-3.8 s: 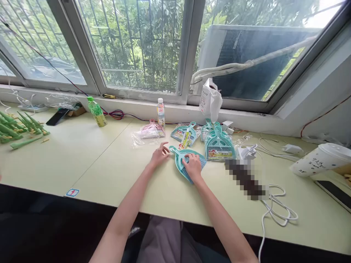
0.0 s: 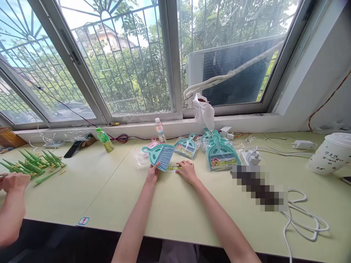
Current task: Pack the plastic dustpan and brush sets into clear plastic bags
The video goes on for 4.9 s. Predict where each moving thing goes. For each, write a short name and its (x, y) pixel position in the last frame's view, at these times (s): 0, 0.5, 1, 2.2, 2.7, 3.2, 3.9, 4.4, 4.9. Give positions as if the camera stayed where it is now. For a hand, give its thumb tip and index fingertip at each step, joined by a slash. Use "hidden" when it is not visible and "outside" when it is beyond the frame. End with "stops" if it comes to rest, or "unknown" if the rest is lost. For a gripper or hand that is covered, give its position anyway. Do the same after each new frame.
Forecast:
teal dustpan and brush set: (161, 156) (161, 159) (161, 160) (170, 159) stops
yellow printed label card: (173, 167) (177, 168) (180, 174) (177, 165) stops
left hand: (160, 163)/(157, 159) (161, 164)/(156, 160) (154, 161)/(154, 160) (171, 167)/(166, 161) (175, 170)/(171, 161) (174, 169)/(170, 160) (171, 168)/(168, 161) stops
right hand: (177, 171)/(176, 165) (183, 170)/(181, 168) (180, 171)/(181, 166) (179, 162)/(179, 164) (181, 162)/(180, 162) (180, 162)/(191, 155) (180, 162)/(182, 157) (178, 163)/(181, 159) (177, 164)/(179, 162)

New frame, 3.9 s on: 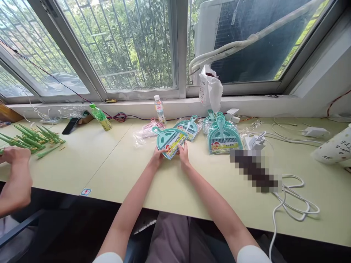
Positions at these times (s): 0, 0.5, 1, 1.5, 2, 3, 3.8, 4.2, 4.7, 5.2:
teal dustpan and brush set: (170, 141) (170, 140) (170, 141) (171, 141) (170, 141) (171, 140) (172, 140) (171, 142) (164, 151) (162, 151)
yellow printed label card: (175, 146) (175, 145) (175, 145) (175, 145) (174, 145) (176, 143) (177, 143) (176, 144) (169, 151) (168, 151)
clear plastic bag: (141, 137) (141, 137) (141, 137) (141, 137) (141, 137) (142, 140) (141, 156) (131, 156) (127, 157) (132, 155)
left hand: (168, 149)/(166, 142) (168, 150)/(165, 140) (169, 150)/(165, 139) (169, 151)/(166, 139) (168, 150)/(165, 140) (158, 147)/(158, 147) (144, 148)/(149, 146) (148, 149)/(150, 147) (141, 149)/(144, 147) (143, 145)/(147, 142)
right hand: (178, 143)/(181, 139) (176, 145)/(179, 141) (175, 145)/(177, 143) (175, 145)/(177, 143) (174, 146)/(176, 143) (175, 146)/(178, 143) (176, 146)/(178, 143) (175, 147)/(177, 144) (169, 153)/(170, 148) (168, 153)/(169, 148)

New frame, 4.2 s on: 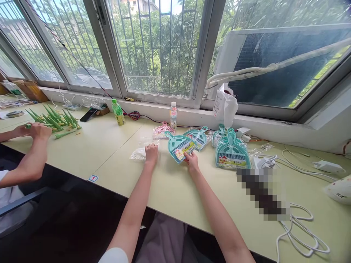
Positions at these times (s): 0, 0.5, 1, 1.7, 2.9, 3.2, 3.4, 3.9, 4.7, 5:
teal dustpan and brush set: (180, 147) (172, 154) (171, 154) (180, 145) stops
yellow printed label card: (185, 150) (178, 155) (177, 155) (185, 149) (186, 149) (188, 149) (186, 150) stops
clear plastic bag: (143, 153) (138, 152) (144, 151) (158, 136) (163, 136) (163, 136) (162, 138) (169, 141) (171, 143) (172, 143)
left hand: (157, 149)/(158, 148) (150, 148)/(153, 147) (154, 144)/(157, 143) (162, 143)/(151, 138) (169, 152)/(172, 143) (165, 142)/(172, 145) (164, 144)/(165, 141) (172, 149)/(175, 150) (176, 156)/(177, 150) (177, 155)/(177, 151)
right hand: (184, 152)/(186, 150) (177, 157)/(179, 153) (177, 157)/(178, 153) (184, 151)/(186, 148) (186, 151)/(187, 148) (187, 151)/(189, 149) (185, 151)/(187, 149) stops

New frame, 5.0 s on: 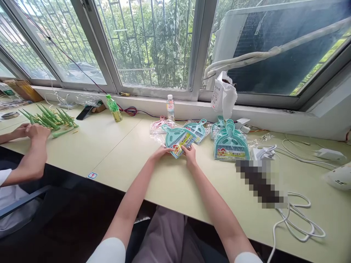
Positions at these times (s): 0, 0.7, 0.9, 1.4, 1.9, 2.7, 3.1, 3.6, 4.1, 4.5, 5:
teal dustpan and brush set: (179, 140) (178, 141) (179, 140) (181, 140) (182, 140) (177, 144) (176, 144) (174, 146) (174, 146) (173, 146) (180, 141)
yellow printed label card: (183, 144) (182, 146) (184, 145) (186, 145) (186, 145) (180, 148) (181, 149) (180, 149) (179, 150) (179, 150) (185, 144)
clear plastic bag: (169, 137) (173, 140) (174, 140) (174, 139) (174, 141) (170, 145) (170, 145) (168, 147) (168, 148) (168, 148) (177, 142)
left hand: (175, 150)/(175, 145) (174, 155)/(175, 149) (169, 145)/(176, 146) (176, 146)/(178, 145) (172, 140)/(155, 132) (174, 147)/(178, 141) (177, 150)/(181, 144) (176, 148)/(177, 140) (176, 148)/(176, 139) (175, 149)/(176, 140) (179, 148)/(180, 137)
right hand: (181, 145)/(184, 143) (185, 144)/(185, 144) (185, 144)/(185, 143) (187, 143)/(186, 143) (187, 143)/(187, 143) (182, 145)/(181, 145) (182, 145)/(181, 147) (180, 145)/(180, 148) (178, 146)/(179, 148) (178, 146)/(179, 149) (185, 143)/(184, 144)

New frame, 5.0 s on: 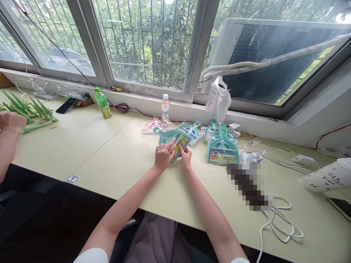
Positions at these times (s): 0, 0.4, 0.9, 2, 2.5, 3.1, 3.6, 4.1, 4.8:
teal dustpan and brush set: (174, 143) (181, 138) (176, 136) (183, 137) (179, 137) stops
clear plastic bag: (172, 144) (180, 139) (176, 137) (183, 138) (179, 138) (176, 140) stops
left hand: (173, 150)/(175, 139) (179, 150)/(163, 136) (175, 147)/(166, 136) (175, 148)/(178, 148) (176, 149)/(175, 144) (171, 145)/(171, 141) (170, 143)/(169, 139) (173, 148)/(169, 142) (172, 147)/(169, 143)
right hand: (180, 145)/(179, 146) (187, 144)/(186, 144) (185, 143)/(182, 142) (184, 145)/(185, 144) (181, 146)/(182, 145) stops

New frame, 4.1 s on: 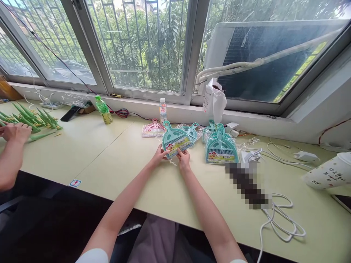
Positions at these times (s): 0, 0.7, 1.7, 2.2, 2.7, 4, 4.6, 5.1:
teal dustpan and brush set: (176, 140) (176, 140) (176, 141) (176, 140) (176, 140) (165, 139) (167, 143) (172, 143)
yellow printed label card: (178, 146) (178, 146) (178, 146) (178, 146) (178, 145) (166, 143) (168, 148) (173, 149)
clear plastic bag: (176, 143) (176, 143) (176, 143) (176, 143) (176, 142) (165, 140) (167, 144) (172, 145)
left hand: (171, 150)/(167, 144) (170, 149)/(167, 145) (171, 149)/(170, 146) (171, 149)/(170, 145) (170, 149)/(169, 144) (157, 146)/(157, 143) (160, 149)/(162, 149) (165, 152)/(167, 149)

